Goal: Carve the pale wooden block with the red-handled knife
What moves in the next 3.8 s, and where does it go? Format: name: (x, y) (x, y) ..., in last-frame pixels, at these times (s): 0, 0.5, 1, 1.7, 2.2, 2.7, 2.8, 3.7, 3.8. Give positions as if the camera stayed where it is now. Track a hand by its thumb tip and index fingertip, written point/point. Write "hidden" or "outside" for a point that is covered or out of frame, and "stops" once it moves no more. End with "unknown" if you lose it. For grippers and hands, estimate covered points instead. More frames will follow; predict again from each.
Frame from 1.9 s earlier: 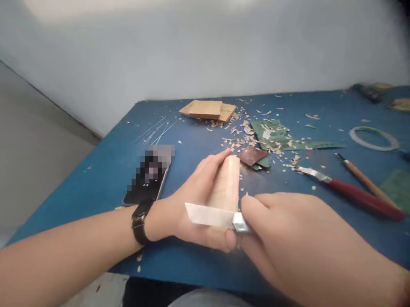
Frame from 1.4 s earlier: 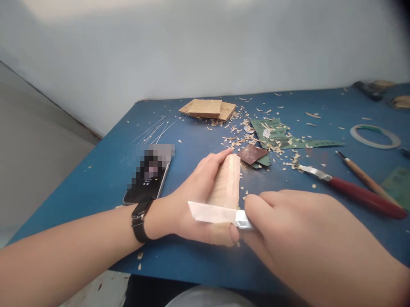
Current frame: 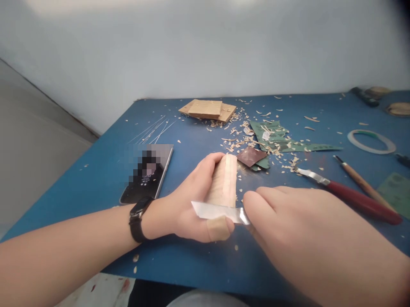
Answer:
pale wooden block: (223, 188) (225, 184) (223, 186) (223, 187) (220, 195) (222, 189) stops
red-handled utility knife: (244, 216) (243, 207) (243, 208) (241, 201) (239, 191) (243, 201) stops
left hand: (228, 238)/(232, 157) (242, 214)/(233, 161) (236, 225)/(233, 161) (239, 210)/(233, 163) (232, 179)/(231, 169) (238, 200)/(230, 166) (237, 196)/(229, 165) (242, 205)/(234, 167) (242, 199)/(234, 167)
right hand: (270, 232)/(262, 245) (267, 221)/(260, 231) (270, 222)/(260, 238) (270, 217)/(256, 226) (248, 205)/(253, 215) (262, 211)/(252, 222) (259, 209)/(254, 222) (251, 207)/(256, 217) (263, 206)/(259, 216)

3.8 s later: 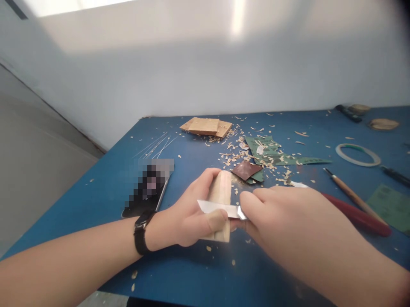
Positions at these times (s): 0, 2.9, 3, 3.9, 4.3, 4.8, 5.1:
pale wooden block: (220, 201) (208, 208) (208, 207) (206, 209) stops
red-handled utility knife: (241, 212) (228, 216) (228, 212) (227, 213) (230, 192) (228, 212) (228, 206)
left hand: (235, 211)/(230, 181) (217, 219)/(221, 181) (216, 206)/(219, 183) (220, 211)/(220, 185) (213, 183)/(218, 187) (219, 207)/(220, 191) (218, 203)/(215, 191)
right hand: (260, 219)/(255, 228) (246, 228)/(235, 231) (245, 226)/(235, 228) (227, 216)/(234, 229) (220, 210)/(233, 203) (220, 221)/(234, 228) (221, 212)/(233, 218)

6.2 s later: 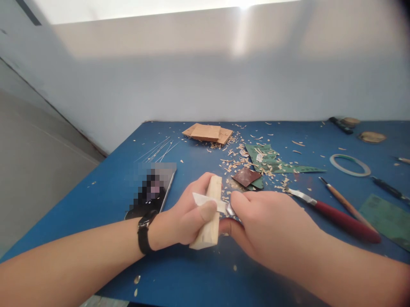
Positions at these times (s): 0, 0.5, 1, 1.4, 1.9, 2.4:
red-handled utility knife: (231, 210) (231, 206) (232, 206) (234, 200) (231, 210) (232, 206)
left hand: (220, 201)/(218, 196) (218, 194)/(219, 196) (223, 198)/(220, 196) (213, 184)/(219, 195) (235, 205)/(224, 200) (226, 193)/(223, 199)
right hand: (225, 218)/(236, 222) (221, 221)/(237, 218) (233, 214)/(240, 222) (221, 220)/(237, 212) (231, 213)/(237, 222) (244, 219)/(240, 226)

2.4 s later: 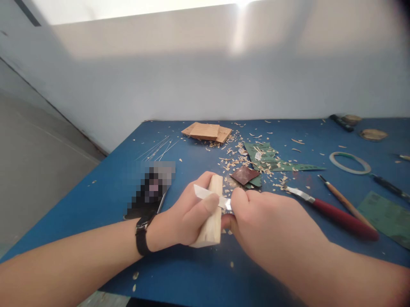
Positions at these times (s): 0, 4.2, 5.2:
pale wooden block: (211, 214) (209, 226) (208, 227)
left hand: (222, 192)/(220, 197) (225, 195)/(214, 204) (228, 203)/(216, 204)

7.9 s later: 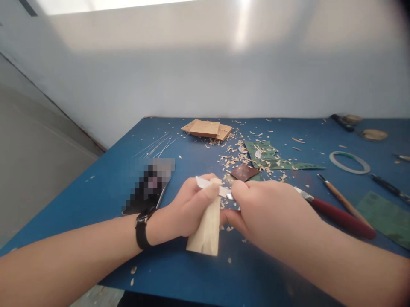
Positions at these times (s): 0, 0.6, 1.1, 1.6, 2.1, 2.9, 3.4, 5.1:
pale wooden block: (208, 222) (205, 223) (205, 227) (209, 228) (204, 230) (202, 179) (202, 180) (203, 191)
red-handled utility knife: (231, 194) (227, 196) (225, 198) (228, 196) (229, 201) (256, 156) (251, 166) (233, 179)
left hand: (222, 183)/(216, 197) (225, 189)/(214, 202) (223, 187)/(213, 204) (222, 187)/(215, 205) (226, 196)/(216, 208) (206, 165)/(202, 158) (202, 164)/(199, 157) (223, 216)/(214, 152)
right hand: (230, 209)/(239, 207) (225, 213)/(233, 209) (217, 216)/(233, 209) (224, 216)/(233, 210) (210, 226)/(230, 209) (220, 149)/(248, 160) (227, 159)/(230, 157) (209, 168)/(211, 168)

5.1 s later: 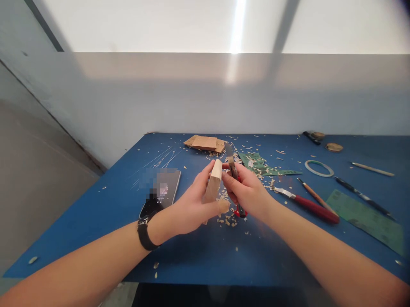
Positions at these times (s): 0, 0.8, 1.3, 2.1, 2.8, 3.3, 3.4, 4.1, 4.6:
pale wooden block: (213, 188) (216, 195) (217, 179) (216, 203) (204, 200) (207, 201) stops
red-handled utility knife: (234, 177) (240, 175) (253, 165) (232, 175) (229, 187) (233, 191) stops
left hand: (229, 203)/(218, 160) (231, 200)/(220, 165) (213, 169)/(206, 163) (236, 213)/(223, 179) (226, 184)/(215, 171) (229, 194)/(217, 172) (230, 193)/(217, 171) (228, 192)/(217, 171) (225, 189)/(216, 170)
right hand: (218, 169)/(217, 172) (216, 185)/(216, 171) (236, 161)/(232, 160) (217, 174)/(214, 173) (221, 195)/(237, 197) (225, 195)/(250, 206) (228, 193)/(250, 205) stops

